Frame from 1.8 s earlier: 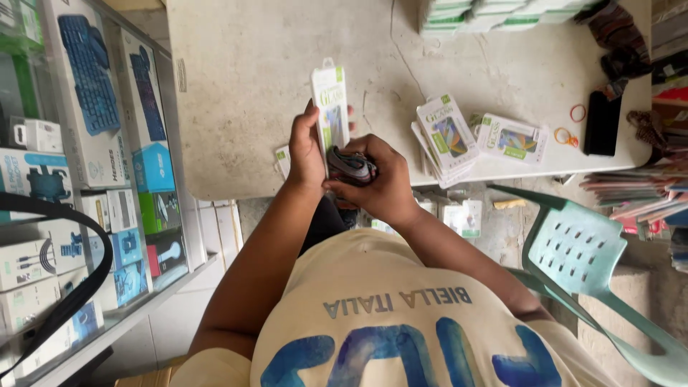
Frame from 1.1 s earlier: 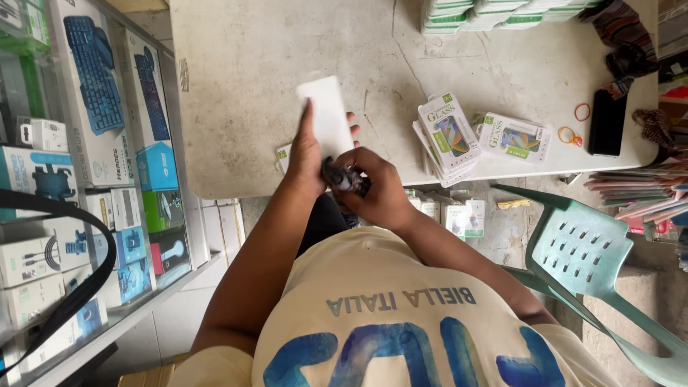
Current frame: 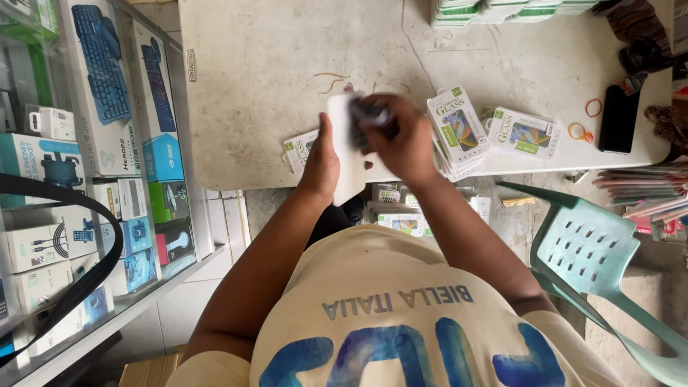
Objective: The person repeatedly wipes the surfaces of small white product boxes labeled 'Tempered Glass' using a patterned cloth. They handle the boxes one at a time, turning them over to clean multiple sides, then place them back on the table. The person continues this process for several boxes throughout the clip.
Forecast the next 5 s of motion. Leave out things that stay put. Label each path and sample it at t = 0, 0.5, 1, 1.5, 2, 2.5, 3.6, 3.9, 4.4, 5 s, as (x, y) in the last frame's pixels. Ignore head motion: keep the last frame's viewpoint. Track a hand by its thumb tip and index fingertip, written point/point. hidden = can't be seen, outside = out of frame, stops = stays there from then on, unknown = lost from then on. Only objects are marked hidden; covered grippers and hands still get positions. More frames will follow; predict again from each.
patterned cloth: (369, 116) (362, 125) (373, 131) (395, 119) (383, 119) (419, 187) (432, 158) (352, 175) (388, 160) (395, 154)
white tempered glass box: (346, 148) (342, 155) (346, 137) (344, 161) (353, 165) (353, 138) (322, 150) (320, 152) (343, 139) (367, 93)
left hand: (322, 105)/(363, 116) (333, 127)/(361, 126) (338, 139)/(357, 137) (327, 130)/(365, 145) (362, 144)/(359, 149) (337, 115)/(334, 113) (313, 166)/(303, 137) (304, 187)/(289, 151) (337, 172)/(319, 105) (340, 64)/(391, 77)
right hand: (359, 126)/(361, 107) (347, 130)/(351, 112) (356, 137)/(357, 119) (408, 123)/(386, 110) (391, 114)/(367, 115) (420, 189)/(404, 167) (431, 165)/(433, 138) (354, 176)/(340, 153) (392, 161)/(371, 135) (385, 163)/(384, 143)

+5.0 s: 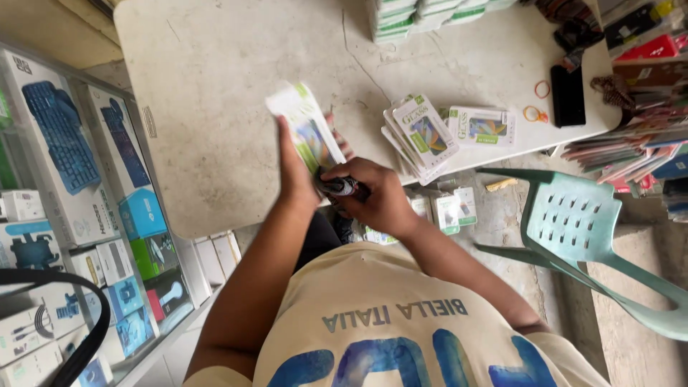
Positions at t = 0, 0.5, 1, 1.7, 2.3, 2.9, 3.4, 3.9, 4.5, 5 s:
patterned cloth: (341, 186) (319, 145) (327, 159) (329, 173) (326, 198) (329, 179) (348, 172) (358, 151) (334, 163) (359, 175)
white tempered glass box: (307, 134) (267, 131) (277, 150) (323, 163) (296, 158) (326, 173) (327, 184) (322, 198) (303, 205) (281, 185)
left hand: (273, 116)/(327, 114) (222, 115)/(259, 80) (232, 135)/(298, 136) (293, 147)/(329, 150) (289, 138)/(288, 132) (294, 151)/(325, 173) (316, 175)/(331, 149) (311, 181)/(336, 169) (315, 185)/(302, 194) (251, 172)/(250, 174)
right hand: (334, 196)/(328, 178) (319, 169)/(302, 141) (326, 183)/(307, 158) (305, 181)/(319, 165) (320, 208)/(313, 189) (317, 185)/(313, 169) (335, 172)/(328, 164) (350, 155)/(339, 151) (337, 162)/(315, 154) (363, 186)/(353, 180)

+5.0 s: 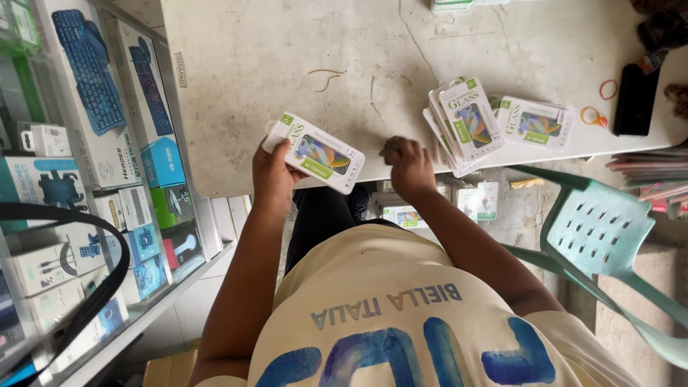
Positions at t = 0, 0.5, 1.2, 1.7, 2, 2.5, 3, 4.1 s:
patterned cloth: (391, 151) (401, 175) stops
white tempered glass box: (315, 153) (435, 137) hidden hidden hidden hidden hidden hidden
stack of tempered glass boxes: (466, 123) (466, 123) (484, 154) (484, 143) (476, 143) (466, 136) (304, 120) (320, 143)
left hand: (286, 136)/(285, 137) (418, 117)/(403, 109) (476, 147)/(476, 103) (456, 147)/(473, 110) (451, 145)/(467, 110) (438, 139)/(450, 102) (320, 128)/(300, 108) (333, 162)/(320, 133)
right hand: (397, 164)/(387, 156) (458, 151)/(482, 140) (482, 165)/(484, 180) (482, 169)/(526, 143) (474, 165)/(508, 151) (466, 164)/(492, 146) (357, 173)/(352, 140) (362, 131)/(357, 129)

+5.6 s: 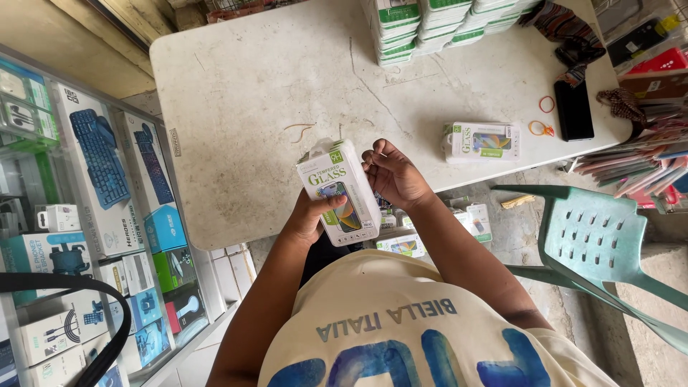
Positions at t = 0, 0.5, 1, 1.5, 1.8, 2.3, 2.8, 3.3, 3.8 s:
stack of tempered glass boxes: (339, 193) (341, 193) (339, 200) (336, 203) (331, 200) (311, 171) (304, 165) (316, 161) (334, 190)
left hand: (348, 201)/(338, 181) (349, 204)/(339, 181) (344, 208)/(337, 187) (342, 212)/(335, 190) (335, 209)/(328, 188) (304, 175)/(307, 161) (316, 171)/(297, 155) (329, 163)/(306, 150) (324, 184)/(326, 177)
right hand: (374, 155)/(377, 151) (371, 173)/(373, 166) (349, 180)/(355, 173) (350, 179)/(350, 175) (359, 178)/(358, 172) (369, 201)/(361, 199) (360, 232)/(341, 217) (347, 242)/(324, 212) (375, 165)/(343, 151)

